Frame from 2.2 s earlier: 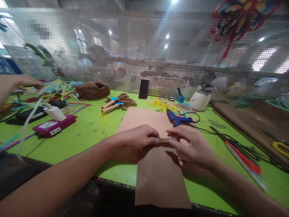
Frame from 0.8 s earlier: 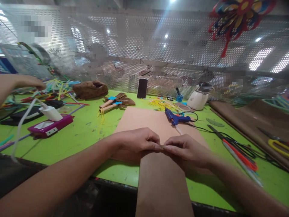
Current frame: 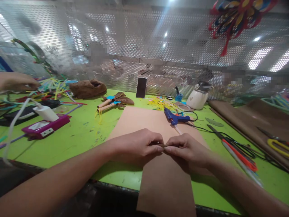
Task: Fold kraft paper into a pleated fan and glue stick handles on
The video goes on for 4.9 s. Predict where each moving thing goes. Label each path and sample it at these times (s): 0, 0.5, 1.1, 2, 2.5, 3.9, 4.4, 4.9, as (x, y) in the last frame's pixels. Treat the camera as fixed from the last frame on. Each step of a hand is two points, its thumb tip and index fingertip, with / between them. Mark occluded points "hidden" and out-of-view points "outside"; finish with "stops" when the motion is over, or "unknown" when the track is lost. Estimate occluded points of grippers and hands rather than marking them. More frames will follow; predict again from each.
brown kraft paper sheet with pleats: (166, 180) (164, 172) (180, 172) (157, 176) (156, 171) (160, 173) (155, 171) (148, 170)
left hand: (161, 149)/(161, 152) (159, 140)/(156, 145) (161, 140)/(162, 144) (158, 126)/(158, 132) (160, 145)/(158, 145) (156, 149)/(155, 151) (158, 141)/(153, 146) (158, 140)/(149, 146)
right hand: (165, 150)/(168, 157) (169, 142)/(172, 150) (181, 135)/(170, 127) (165, 147)/(161, 151) (162, 146)/(161, 151) (175, 155)/(173, 157) (168, 148)/(170, 152) (167, 149)/(167, 157)

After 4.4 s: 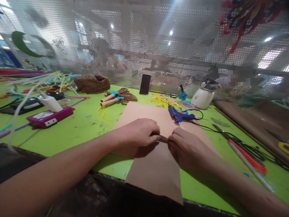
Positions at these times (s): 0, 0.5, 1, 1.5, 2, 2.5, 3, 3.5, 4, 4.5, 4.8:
brown kraft paper sheet with pleats: (157, 167) (150, 165) (153, 165) (160, 159) (171, 162) (171, 155) (177, 159) (178, 151) (195, 171) (162, 156) (167, 166)
left hand: (161, 137)/(156, 141) (163, 134)/(152, 141) (163, 138)/(162, 144) (165, 138)/(168, 139) (172, 138)/(175, 133) (154, 145)/(157, 140) (166, 135)/(158, 142) (164, 130)/(156, 136) (171, 146)/(169, 153) (163, 122)/(161, 129) (165, 130)/(163, 134)
right hand: (172, 145)/(173, 149) (171, 145)/(170, 153) (173, 136)/(170, 144) (175, 138)/(175, 142) (177, 142)/(170, 139) (177, 137)/(173, 132) (181, 131)/(179, 136) (187, 121)/(187, 128) (189, 142)/(177, 140) (179, 138)/(175, 140) (168, 140)/(166, 143)

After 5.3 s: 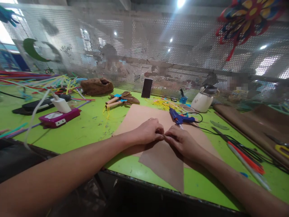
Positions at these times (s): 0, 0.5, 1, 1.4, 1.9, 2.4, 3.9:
left hand: (164, 137)/(163, 136) (161, 137)/(160, 137) (154, 139)/(158, 140) (153, 139)/(157, 140) (158, 140)/(157, 144) (167, 130)/(158, 139) (165, 138)/(163, 141)
right hand: (166, 137)/(164, 139) (170, 138)/(172, 142) (179, 141)/(180, 145) (178, 143)/(176, 148) (180, 146)/(179, 148) (180, 139)/(178, 144) (174, 139)/(170, 141)

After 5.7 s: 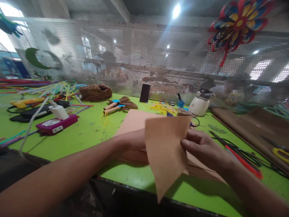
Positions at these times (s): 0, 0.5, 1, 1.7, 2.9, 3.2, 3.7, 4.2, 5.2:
brown kraft paper sheet with pleats: (166, 151) (163, 168) (165, 161) (165, 158) (152, 165) (157, 166) (156, 162) (158, 165) (167, 163)
right hand: (182, 145)/(174, 145) (165, 145)/(165, 151) (166, 146)/(169, 151) (181, 152)/(177, 156) (170, 151)/(166, 149) (171, 149)/(163, 143) (170, 142)/(171, 155) (170, 147)/(171, 155) (169, 146)/(168, 154)

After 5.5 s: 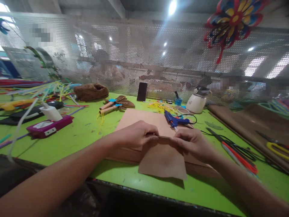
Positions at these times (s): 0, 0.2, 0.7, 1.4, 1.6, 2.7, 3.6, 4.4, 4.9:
brown kraft paper sheet with pleats: (164, 158) (163, 156) (185, 171) (165, 163) (162, 164) (162, 160) (160, 161) (155, 160) (157, 159)
left hand: (158, 141)/(158, 144) (157, 138)/(152, 140) (166, 140)/(158, 146) (161, 127)/(160, 132) (162, 143)/(160, 145) (152, 145)/(150, 148) (152, 145)/(150, 147) (161, 142)/(154, 149) (165, 143)/(161, 148)
right hand: (171, 141)/(176, 150) (173, 138)/(179, 148) (185, 150)/(168, 135) (167, 143)/(167, 151) (161, 144)/(161, 150) (170, 147)/(170, 153) (170, 150)/(166, 150) (170, 152)/(162, 149) (170, 146)/(162, 146)

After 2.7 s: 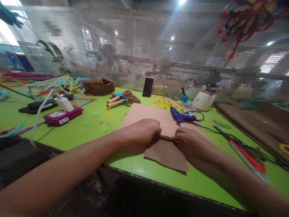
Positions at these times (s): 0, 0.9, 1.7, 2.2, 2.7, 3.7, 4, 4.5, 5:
brown kraft paper sheet with pleats: (166, 153) (165, 153) (161, 152) (162, 151) (166, 143) (170, 143) (171, 144) (174, 145) (177, 147)
left hand: (157, 138)/(155, 141) (158, 137)/(155, 140) (167, 135)/(160, 142) (171, 135)/(166, 141) (170, 135)/(174, 134) (174, 132)/(177, 135) (174, 134)/(180, 135) (173, 133)/(177, 133) (169, 136)/(165, 141)
right hand: (175, 141)/(174, 147) (175, 144)/(171, 143) (176, 145)/(167, 142) (176, 139)/(168, 138) (178, 128)/(174, 133) (179, 130)/(177, 132) (180, 131)/(177, 131) (179, 131)/(176, 130) (179, 131)/(179, 134)

